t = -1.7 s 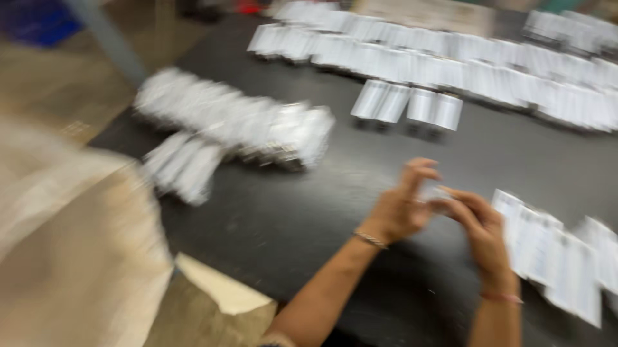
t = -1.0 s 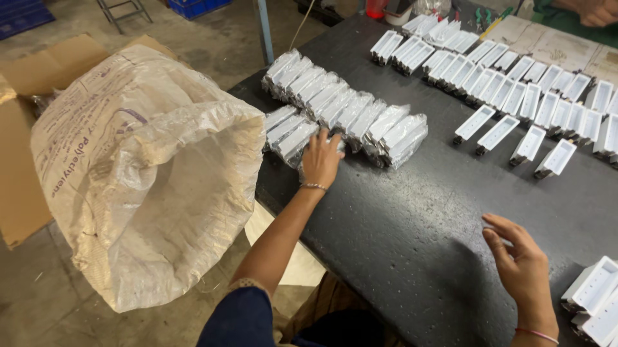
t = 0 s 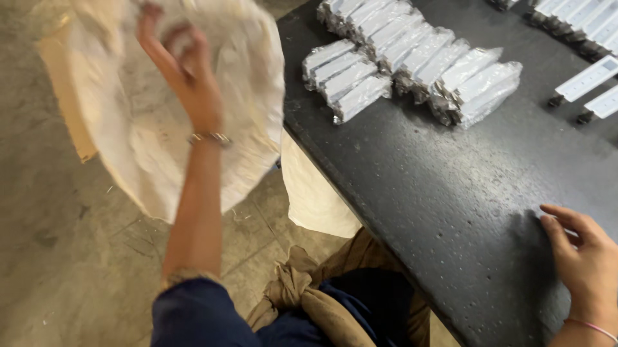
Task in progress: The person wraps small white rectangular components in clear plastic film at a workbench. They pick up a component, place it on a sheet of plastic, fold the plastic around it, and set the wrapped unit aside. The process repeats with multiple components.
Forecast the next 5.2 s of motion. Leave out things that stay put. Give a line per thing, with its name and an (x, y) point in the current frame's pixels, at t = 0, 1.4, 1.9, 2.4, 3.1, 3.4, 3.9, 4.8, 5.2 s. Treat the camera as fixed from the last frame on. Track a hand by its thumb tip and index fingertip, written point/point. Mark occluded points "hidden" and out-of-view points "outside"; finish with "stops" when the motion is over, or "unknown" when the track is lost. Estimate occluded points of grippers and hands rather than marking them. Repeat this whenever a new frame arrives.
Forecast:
large white woven sack: (174, 106) hidden hidden hidden (280, 78) stops
bunch of clear plastic bags: hidden hidden hidden hidden (305, 169) (479, 172) (526, 172) (507, 152) (519, 135)
right hand: (546, 218)/(548, 210) (364, 194)/(383, 144) (346, 191)/(360, 150) (342, 184)/(365, 144) (388, 175)/(394, 152) (551, 210)/(572, 169) outside outside outside

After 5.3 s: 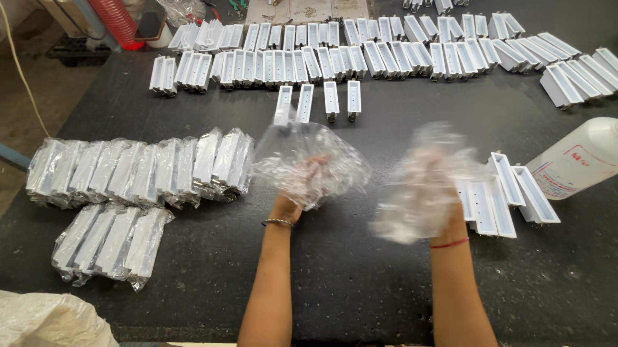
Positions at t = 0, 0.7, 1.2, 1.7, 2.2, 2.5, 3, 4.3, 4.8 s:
bunch of clear plastic bags: (309, 164) (432, 207) (371, 206) (466, 152) (468, 168) (381, 175) (359, 201) (349, 201) (335, 196)
white plastic bottle with red label: (574, 159) (574, 159) (574, 159) (574, 159) (574, 159) (574, 159) (574, 159) (574, 159) (608, 172)
left hand: (320, 161)/(330, 155) (340, 175)/(351, 183) (355, 197)/(360, 198) (348, 186)/(349, 180) (328, 192)/(311, 148) (286, 166)/(289, 165) (336, 201)/(339, 170) (329, 200)/(326, 187) (325, 199)/(306, 181)
right hand: (409, 174)/(411, 146) (412, 186)/(407, 152) (390, 190)/(384, 165) (437, 159)/(436, 140) (455, 149)/(452, 133) (408, 156)/(397, 143) (374, 183)/(378, 164) (370, 173)/(376, 161) (579, 147)/outside

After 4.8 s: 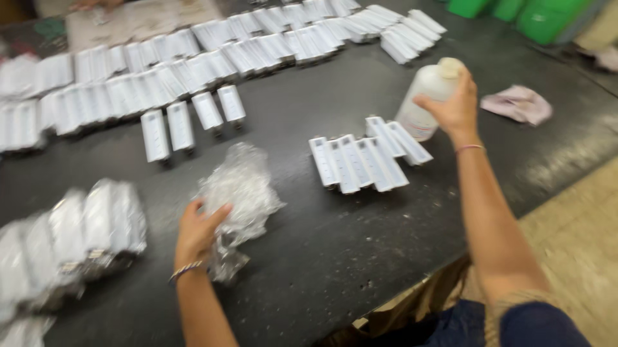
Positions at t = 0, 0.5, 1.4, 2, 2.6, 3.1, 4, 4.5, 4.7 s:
bunch of clear plastic bags: (239, 198) (214, 209) (182, 245) stops
white plastic bottle with red label: (429, 99) (367, 72) (151, 193) stops
single clear plastic bag: hidden hidden hidden (282, 178) (288, 181) (267, 188) (250, 186) (264, 177) (254, 183)
left hand: (232, 204)/(208, 194) (210, 206)/(177, 201) (120, 211)/(129, 198) (271, 201)/(234, 160) (270, 198)/(251, 174) (233, 192)/(238, 198) (236, 194)/(210, 193) (283, 207)/(271, 202) (267, 201)/(261, 205)
right hand: (406, 87)/(461, 43) (359, 66)/(389, 30) (177, 181)/(186, 118) (303, 156)/(302, 147) (302, 156)/(299, 152) (299, 164)/(295, 168) (290, 180)/(295, 179) (293, 185)/(294, 164) (288, 192)/(290, 165)

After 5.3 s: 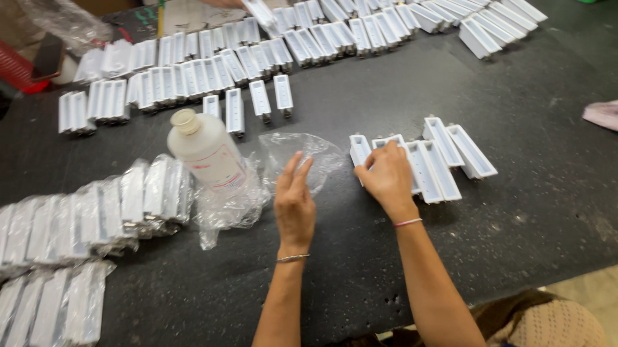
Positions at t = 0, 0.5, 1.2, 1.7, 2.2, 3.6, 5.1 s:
single clear plastic bag: (301, 160) (294, 165) (301, 182) (291, 186) (287, 198) (289, 242) (295, 247)
white rectangular component: (361, 154) (356, 168) (298, 186) (283, 190) (272, 206) (282, 250) (296, 252)
left hand: (304, 182)/(308, 158) (310, 190)/(307, 153) (331, 208)/(327, 168) (321, 214)/(312, 169) (321, 219)/(310, 172) (296, 226)/(284, 211) (269, 213)/(268, 206)
right hand: (363, 166)/(371, 167) (376, 155)/(372, 155) (339, 187)/(339, 182) (328, 191)/(329, 181) (329, 213)/(323, 203) (303, 228)/(304, 223) (304, 250)/(294, 226)

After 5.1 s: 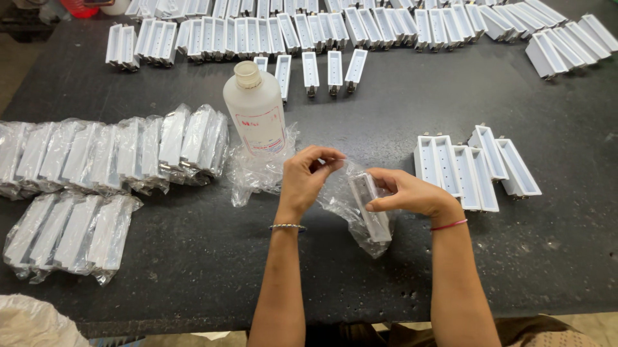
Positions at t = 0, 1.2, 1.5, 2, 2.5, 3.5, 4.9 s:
single clear plastic bag: (359, 204) (357, 162) (353, 166) (353, 160) (358, 177) (357, 178) (352, 171)
white rectangular component: (370, 206) (360, 176) (352, 181) (346, 176) (352, 186) (356, 186) (347, 179)
left hand: (340, 165)/(342, 157) (361, 163)/(361, 154) (359, 162)/(337, 139) (360, 163)/(358, 142) (364, 173)/(365, 149) (352, 161)/(354, 146) (360, 160)/(356, 146)
right hand: (369, 208)/(356, 186) (364, 177)/(362, 147) (359, 181)/(357, 146) (386, 154)/(389, 128) (385, 146)/(383, 145) (359, 158)/(367, 143) (372, 152)/(372, 141)

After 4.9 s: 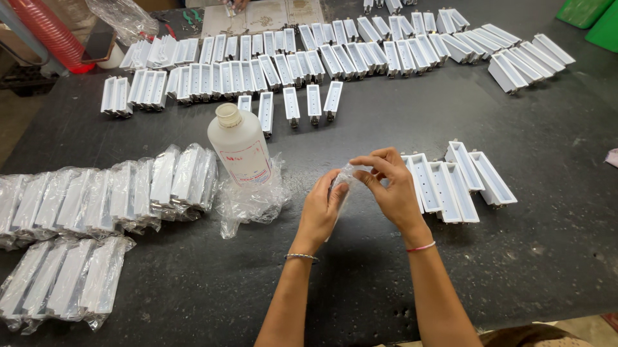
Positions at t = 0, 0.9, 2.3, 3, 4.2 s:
single clear plastic bag: (340, 195) (342, 193) (334, 214) (331, 223) (333, 210)
white rectangular component: (336, 202) (339, 199) (332, 222) (331, 227) (333, 213)
left hand: (346, 183)/(342, 170) (345, 185)/(336, 177) (341, 196)/(336, 189) (330, 195)/(319, 179) (336, 196)/(334, 195)
right hand: (357, 175)/(355, 165) (356, 182)/(347, 170) (345, 194)/(348, 190) (346, 195)/(338, 180) (339, 197)/(331, 178)

